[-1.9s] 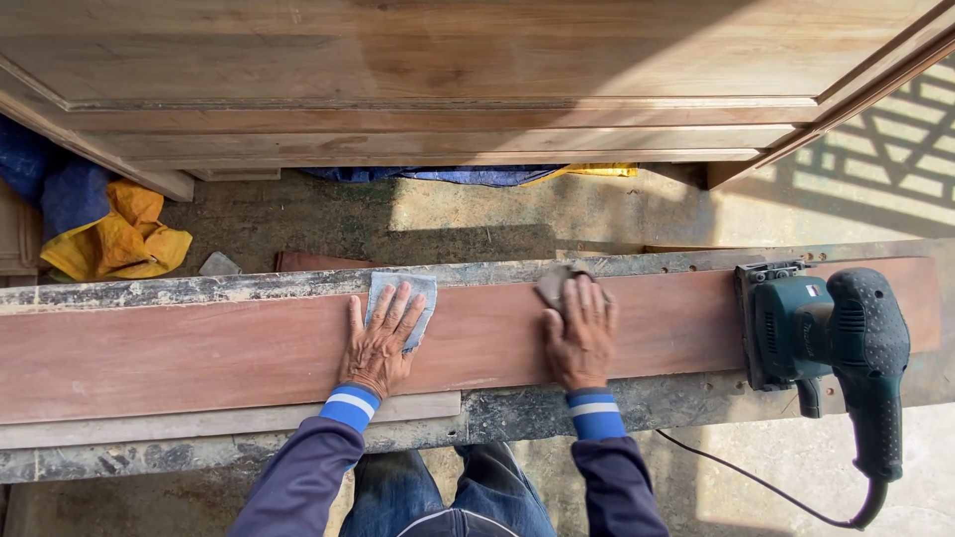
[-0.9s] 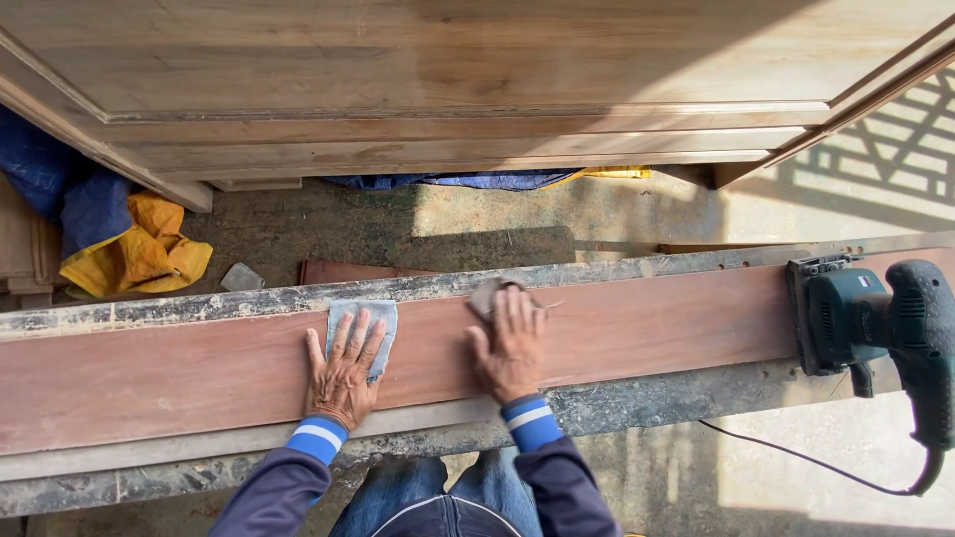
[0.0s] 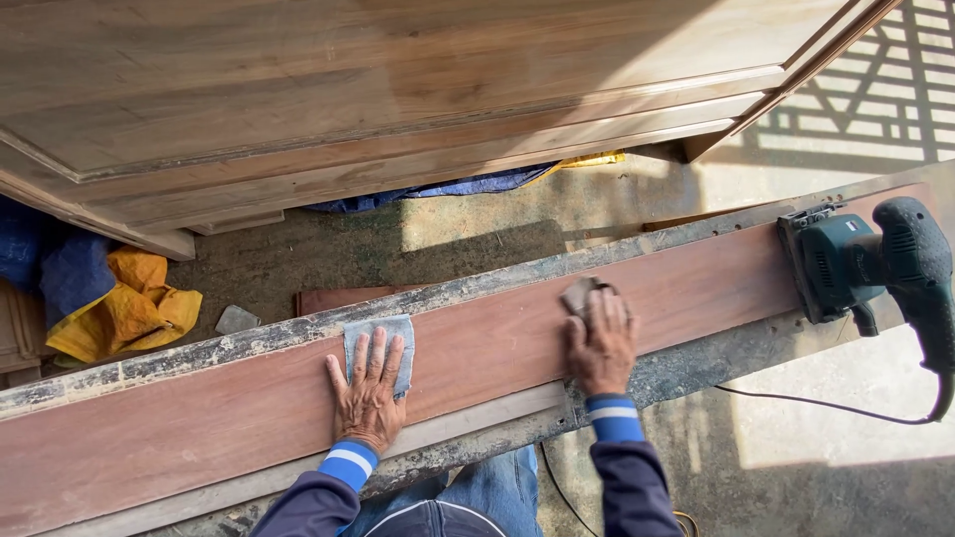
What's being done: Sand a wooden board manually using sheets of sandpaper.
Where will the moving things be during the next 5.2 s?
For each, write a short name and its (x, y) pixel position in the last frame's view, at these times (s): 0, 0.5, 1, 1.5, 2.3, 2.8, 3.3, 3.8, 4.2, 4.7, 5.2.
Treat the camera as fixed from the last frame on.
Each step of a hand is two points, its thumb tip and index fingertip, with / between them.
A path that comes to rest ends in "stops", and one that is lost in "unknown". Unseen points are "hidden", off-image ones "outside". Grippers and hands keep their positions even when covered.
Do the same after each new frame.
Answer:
light blue-grey sandpaper sheet: (379, 351) (378, 350) (375, 357) (375, 362) (373, 349) (370, 345) (211, 365) stops
folded brown sandpaper: (588, 298) (490, 324) (562, 300) (662, 262) (492, 323) (498, 300) (521, 288) (477, 285) (310, 338) (304, 320) (322, 325)
left hand: (406, 392)/(399, 339) (404, 394)/(400, 338) (400, 394)/(395, 346) (399, 386)/(394, 348) (395, 383)/(391, 335) (390, 384)/(386, 330) (253, 384)/(229, 345) (255, 385)/(228, 339) (255, 389)/(223, 340) stops
right hand: (573, 317)/(596, 290) (476, 350)/(491, 312) (541, 322)/(566, 289) (642, 280)/(667, 253) (485, 357)/(492, 316) (481, 332)/(501, 292) (499, 315)/(527, 281) (461, 313)/(479, 280) (308, 371)/(310, 323) (285, 363)/(306, 310) (308, 365)/(325, 314)

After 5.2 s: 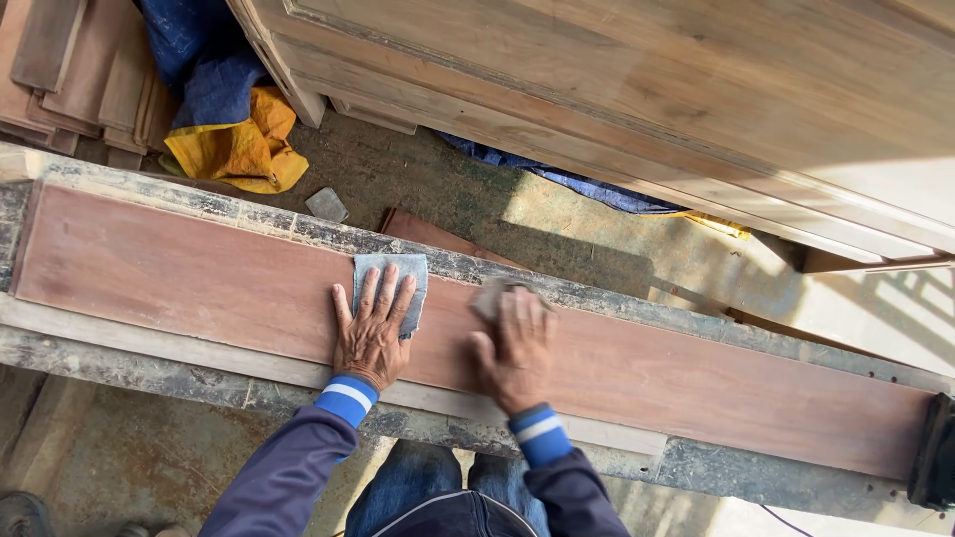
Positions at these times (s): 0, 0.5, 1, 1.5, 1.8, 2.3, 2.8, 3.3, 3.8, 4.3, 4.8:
light blue-grey sandpaper sheet: (389, 289) (389, 289) (391, 287) (384, 302) (512, 343) (535, 350) stops
folded brown sandpaper: (503, 301) (553, 306) (659, 317) (659, 349) (769, 384) (914, 429) (842, 446) (771, 430) (716, 383) (701, 388) (761, 376)
left hand: (411, 335)/(411, 277) (412, 330)/(411, 276) (412, 327)/(412, 274) (411, 335)/(409, 292) (540, 370)/(534, 330) (562, 373)/(549, 338) stops
right hand: (475, 333)/(510, 292) (520, 330)/(558, 298) (633, 336)/(665, 312) (636, 370)/(669, 342) (741, 391)/(774, 378) (861, 429)/(902, 416) (824, 468)/(852, 442) (760, 455)/(784, 424) (703, 406)/(729, 369) (679, 416)/(702, 377) (733, 394)/(771, 368)

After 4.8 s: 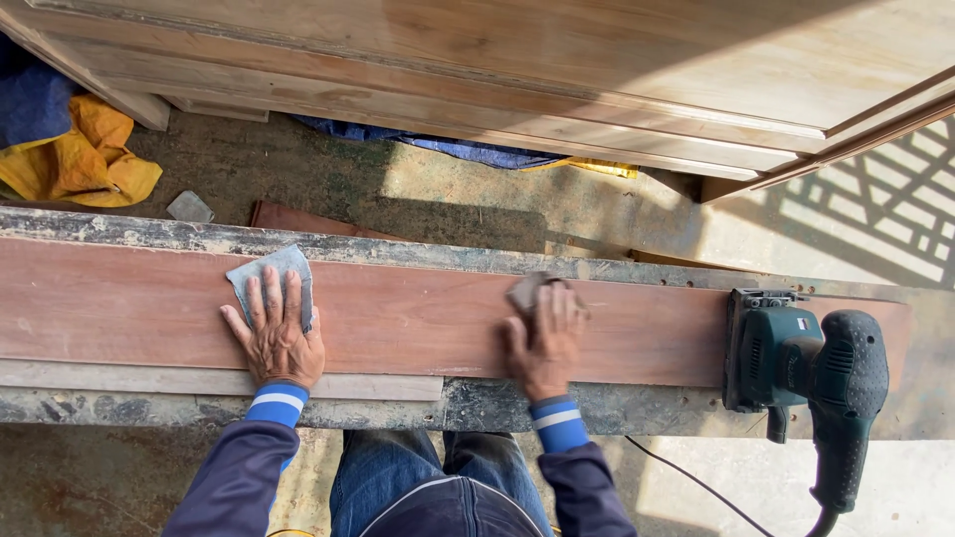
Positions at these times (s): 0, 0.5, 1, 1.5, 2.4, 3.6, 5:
light blue-grey sandpaper sheet: (273, 288) (300, 293) (587, 305) (638, 306) (408, 294) (340, 276) (333, 272)
folded brown sandpaper: (537, 295) (700, 311) (700, 313) (706, 311) (699, 316) (552, 301) (628, 318)
left hand: (316, 312)/(294, 273) (346, 316)/(321, 276) (578, 344)/(609, 301) (625, 342)/(650, 299) (424, 325)/(430, 279) (368, 307)/(360, 264) (364, 309)/(353, 258)
right hand: (512, 318)/(546, 286) (668, 324)/(696, 306) (683, 331)/(705, 312) (683, 330)/(708, 310) (674, 330)/(703, 313) (547, 323)/(561, 293) (603, 332)/(636, 314)

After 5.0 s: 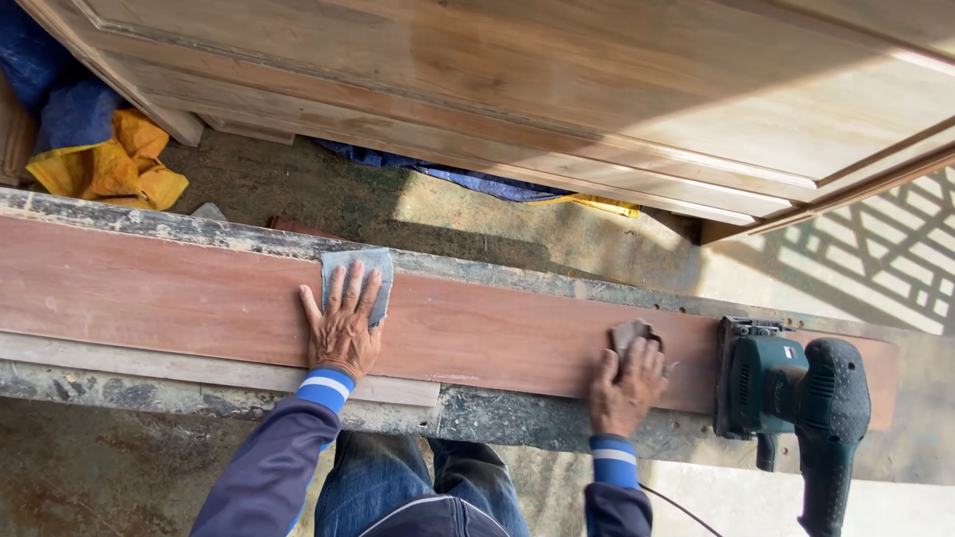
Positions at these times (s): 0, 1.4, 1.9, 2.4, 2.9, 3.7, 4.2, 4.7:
light blue-grey sandpaper sheet: (357, 283) (358, 288) (356, 289) (357, 288) (482, 326) (600, 325) (378, 318) (592, 327)
folded brown sandpaper: (633, 342) (485, 354) (469, 319) (547, 314) (693, 365) (700, 371) stops
left hand: (382, 319)/(376, 271) (382, 319)/(378, 278) (380, 320)/(376, 279) (382, 320)/(377, 277) (502, 366)/(504, 320) (590, 361)/(622, 324) (401, 347)/(399, 307) (586, 366)/(615, 326)
right hand: (608, 354)/(640, 338) (474, 382)/(486, 342) (446, 349)/(474, 309) (527, 336)/(556, 308) (666, 374)/(691, 357) (675, 387)/(704, 371) stops

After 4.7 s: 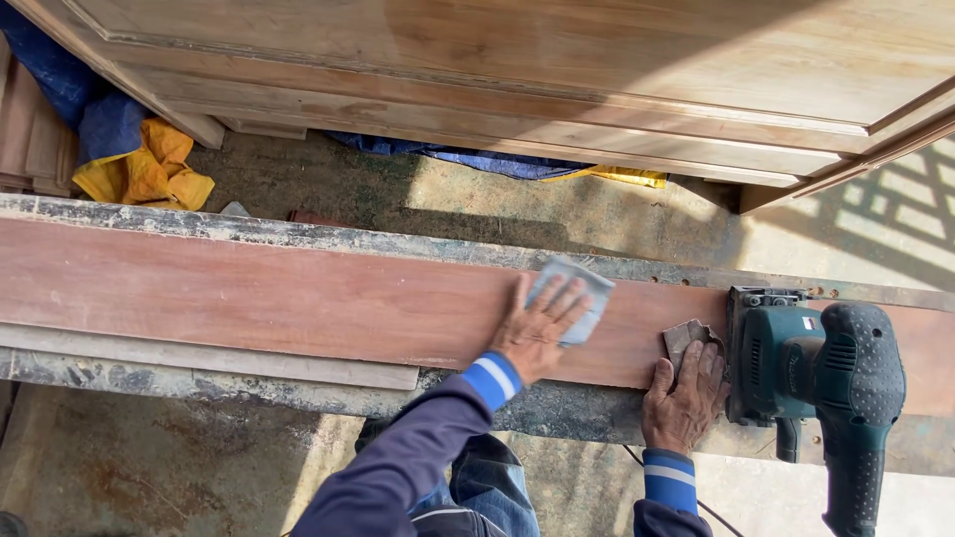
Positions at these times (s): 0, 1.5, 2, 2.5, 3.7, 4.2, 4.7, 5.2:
light blue-grey sandpaper sheet: (569, 298) (512, 331) (567, 321) (145, 245) (248, 225) (266, 257) (272, 301) (178, 255)
folded brown sandpaper: (689, 343) (690, 345) (697, 351) hidden (383, 292) (379, 285) (384, 288) (386, 289)
left hand: (565, 339)/(590, 296) (505, 371)/(529, 328) (556, 356)/(568, 306) (206, 252)/(167, 220) (280, 257)/(267, 217) (273, 296)/(268, 244) (273, 329)/(270, 285) (209, 281)/(185, 244)

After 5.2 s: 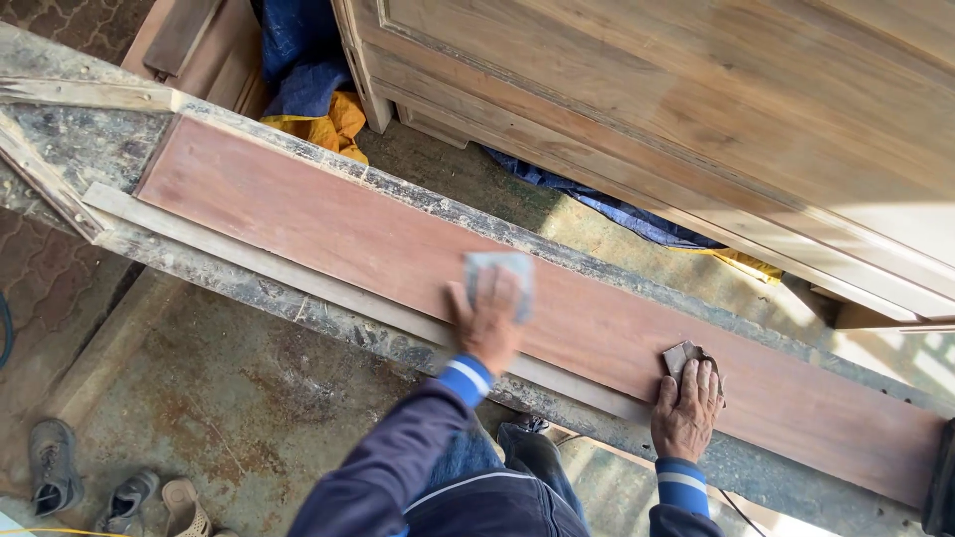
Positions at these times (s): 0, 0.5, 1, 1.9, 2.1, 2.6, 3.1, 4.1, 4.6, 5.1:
light blue-grey sandpaper sheet: (498, 285) (400, 282) (553, 335) (384, 295) (561, 348) (377, 224) (384, 222) (391, 223) (382, 227) (654, 395)
folded brown sandpaper: (686, 362) (684, 366) (690, 365) (725, 383) (732, 389) (566, 348) (476, 315) (641, 361) (552, 318) (793, 424)
left hand: (512, 313)/(520, 280) (443, 311)/(432, 270) (539, 366)/(568, 333) (427, 320)/(417, 284) (548, 374)/(575, 343) (406, 254)/(398, 215) (405, 255)/(403, 214) (413, 261)/(410, 213) (412, 265)/(406, 223) (647, 430)/(663, 389)
right hand: (667, 379)/(693, 360) (665, 380)/(688, 361) (671, 381)/(694, 362) (708, 401)/(730, 382) (712, 405)/(737, 388) (560, 377)/(578, 344) (467, 348)/(480, 309) (608, 372)/(630, 349) (543, 343)/(561, 313) (780, 443)/(799, 420)

